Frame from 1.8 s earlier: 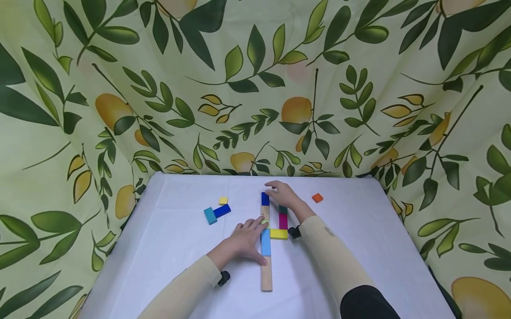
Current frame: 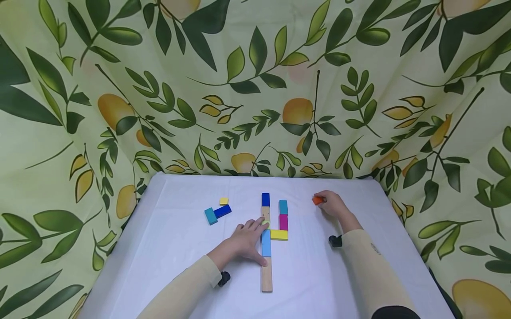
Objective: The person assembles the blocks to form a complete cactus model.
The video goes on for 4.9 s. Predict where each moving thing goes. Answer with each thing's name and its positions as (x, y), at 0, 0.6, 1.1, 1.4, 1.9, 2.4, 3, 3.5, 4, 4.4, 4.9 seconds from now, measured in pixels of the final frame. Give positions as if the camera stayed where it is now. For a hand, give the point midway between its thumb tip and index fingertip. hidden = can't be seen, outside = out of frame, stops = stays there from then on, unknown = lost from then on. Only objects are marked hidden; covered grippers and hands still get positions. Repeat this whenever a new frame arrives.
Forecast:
small orange cube: (318, 200) (306, 191) (294, 188) (286, 186) (276, 186) (268, 186) (266, 188) stops
right hand: (320, 202) (308, 193) (296, 190) (288, 189) (276, 188) (270, 187) (268, 189) (268, 188) (271, 186) (276, 206) (283, 225)

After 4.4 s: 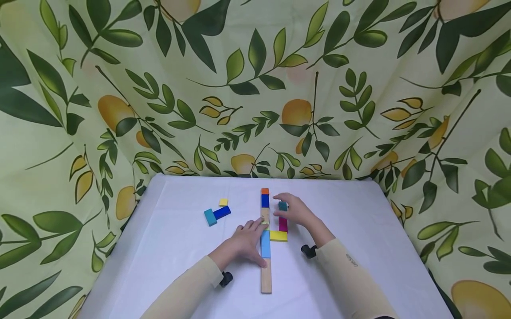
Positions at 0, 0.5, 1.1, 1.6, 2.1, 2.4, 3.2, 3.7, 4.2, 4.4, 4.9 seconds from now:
teal rectangular block: (210, 217) (210, 217) (210, 217) (210, 217) (209, 221) (209, 225) (244, 218) (252, 220) stops
left hand: (271, 246) (271, 246) (254, 225) (215, 215) (210, 223) (212, 229) (248, 221) (256, 222) (258, 222) (258, 220) (227, 211)
right hand: (276, 207) (282, 226) stops

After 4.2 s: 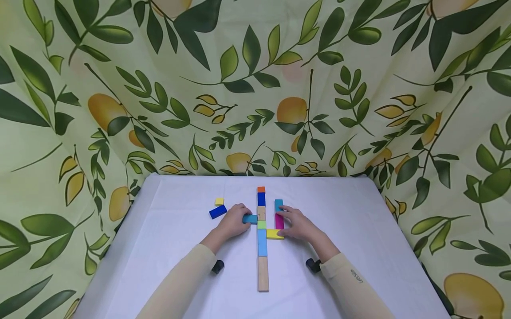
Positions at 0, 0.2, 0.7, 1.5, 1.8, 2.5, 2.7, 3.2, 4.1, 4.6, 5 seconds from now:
dark blue rectangular block: (218, 211) (218, 211) (220, 210) (222, 215) (224, 218) (238, 201) (241, 201) (243, 207) stops
left hand: (254, 221) (255, 219) (223, 210) (224, 216) (227, 218) (240, 201) (244, 202) (246, 205) (237, 199) (219, 200) (220, 202)

